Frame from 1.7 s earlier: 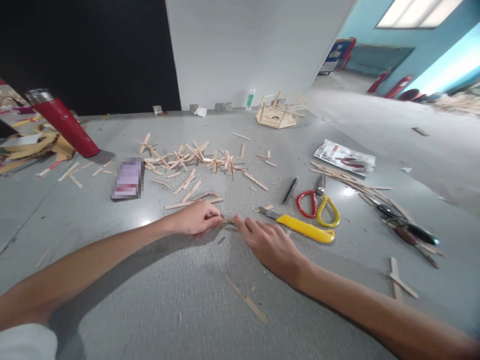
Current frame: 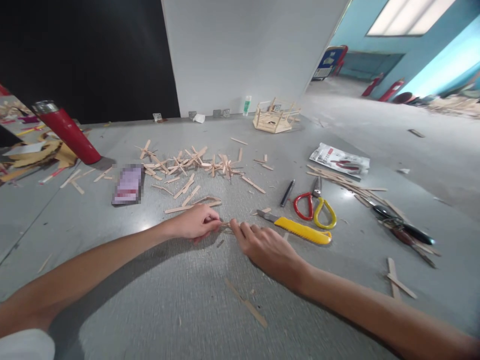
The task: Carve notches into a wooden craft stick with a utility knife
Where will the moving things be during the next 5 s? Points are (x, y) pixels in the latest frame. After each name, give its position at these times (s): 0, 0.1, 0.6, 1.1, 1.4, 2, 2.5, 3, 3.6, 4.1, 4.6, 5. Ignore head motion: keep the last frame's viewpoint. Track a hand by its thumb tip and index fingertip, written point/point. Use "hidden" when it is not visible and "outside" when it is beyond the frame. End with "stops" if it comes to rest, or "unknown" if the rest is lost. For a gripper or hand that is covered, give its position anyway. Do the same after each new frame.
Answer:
wooden craft stick: (226, 225) (227, 226) (226, 210) (185, 195) (193, 198) (196, 207) (188, 208) (223, 221) stops
small folded piece of sandpaper: hidden hidden hidden (220, 206) (229, 199) (235, 189) (217, 215) hidden hidden hidden hidden hidden
left hand: (228, 225)/(212, 236) (227, 225)/(211, 236) (218, 210)/(210, 227) (150, 168)/(145, 215) (166, 186)/(167, 224) (184, 218)/(189, 230) (177, 205)/(175, 231) (221, 219)/(211, 230) (219, 219)/(210, 231) stops
right hand: (248, 236)/(233, 226) (249, 235)/(235, 226) (251, 222)/(234, 206) (239, 212)/(212, 181) (211, 212)/(206, 212) (219, 204)/(220, 232) (231, 218)/(200, 190) (249, 228)/(228, 218) (244, 230)/(227, 220) (242, 231)/(226, 222) (246, 231)/(230, 222) (243, 230)/(230, 221)

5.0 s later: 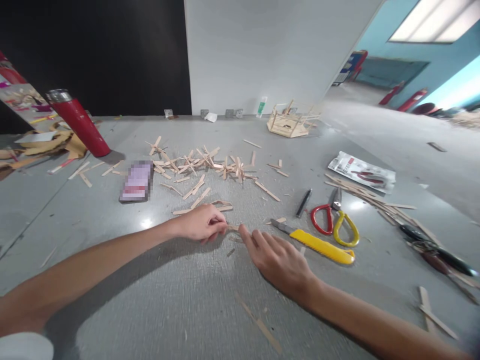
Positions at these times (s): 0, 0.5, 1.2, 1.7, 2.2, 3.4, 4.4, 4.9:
wooden craft stick: (233, 228) (231, 227) (230, 227) (236, 221) (267, 239) (263, 280) (243, 213) (232, 224)
small folded piece of sandpaper: hidden hidden hidden hidden hidden (256, 262) (261, 215) hidden
left hand: (229, 227)/(220, 238) (232, 229)/(219, 238) (229, 228)/(219, 238) (234, 220)/(225, 235) (260, 242)/(252, 257) (251, 260)/(238, 278) (231, 217)/(225, 226) (232, 225)/(217, 235)
right hand: (256, 239)/(242, 228) (253, 238)/(239, 227) (253, 240)/(241, 227) (256, 233)/(242, 216) (268, 238)/(281, 221) (270, 262)/(248, 257) (263, 216)/(256, 218) (252, 233)/(239, 223)

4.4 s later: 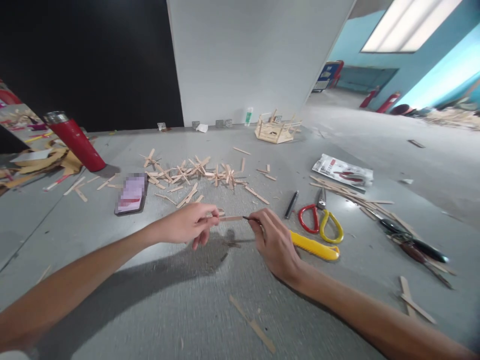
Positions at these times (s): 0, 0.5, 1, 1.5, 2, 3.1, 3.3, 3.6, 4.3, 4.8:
wooden craft stick: (233, 218) (224, 230) stops
left hand: (221, 222)/(216, 231) (224, 230)/(210, 241) (225, 229)/(208, 241) (223, 231)/(210, 241) stops
right hand: (251, 220)/(246, 222) (244, 237)/(231, 229) stops

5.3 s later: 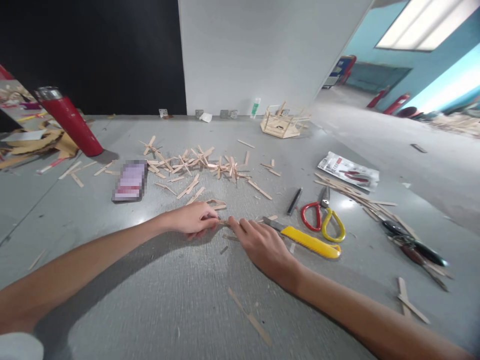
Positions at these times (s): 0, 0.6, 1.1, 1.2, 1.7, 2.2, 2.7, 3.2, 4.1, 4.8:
wooden craft stick: (224, 222) (227, 225) (224, 223) (225, 223) (226, 223) (227, 225) (230, 231) (231, 230) (230, 231) (240, 226)
small folded piece of sandpaper: hidden hidden hidden hidden hidden hidden hidden (236, 228) hidden (258, 226)
left hand: (225, 225)/(211, 233) (225, 225)/(211, 233) (226, 225)/(211, 232) (225, 225)/(211, 233) (224, 223)/(211, 232) (224, 225)/(209, 233) (223, 230)/(208, 236) (222, 230)/(209, 236) (223, 231)/(210, 239) (231, 225)/(221, 241)
right hand: (242, 230)/(230, 220) (242, 229)/(237, 231) (241, 231)/(232, 223) (243, 230)/(234, 222) (243, 229)/(235, 227) (246, 230)/(235, 230) (251, 236)/(241, 238) (244, 231)/(237, 236) (242, 230)/(232, 226) (241, 228)/(243, 227)

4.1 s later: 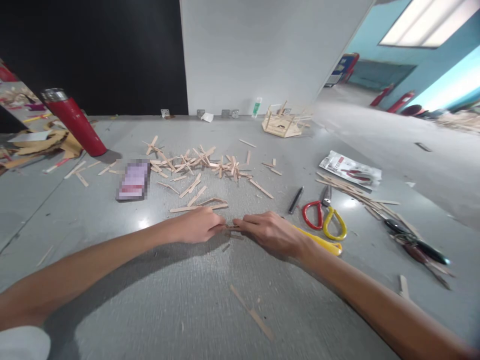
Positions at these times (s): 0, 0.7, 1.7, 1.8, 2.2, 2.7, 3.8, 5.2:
wooden craft stick: (233, 229) (242, 224) (230, 227) (228, 226) stops
small folded piece of sandpaper: hidden (260, 224) (240, 223) hidden hidden hidden hidden hidden
left hand: (225, 229)/(213, 237) (234, 223)/(224, 238) (227, 226)/(215, 234) (226, 227)/(214, 235) (228, 228)/(213, 236) stops
right hand: (244, 228)/(234, 225) (243, 226)/(245, 225) (250, 229)/(237, 220) (250, 233)/(234, 222) (246, 235)/(231, 225) stops

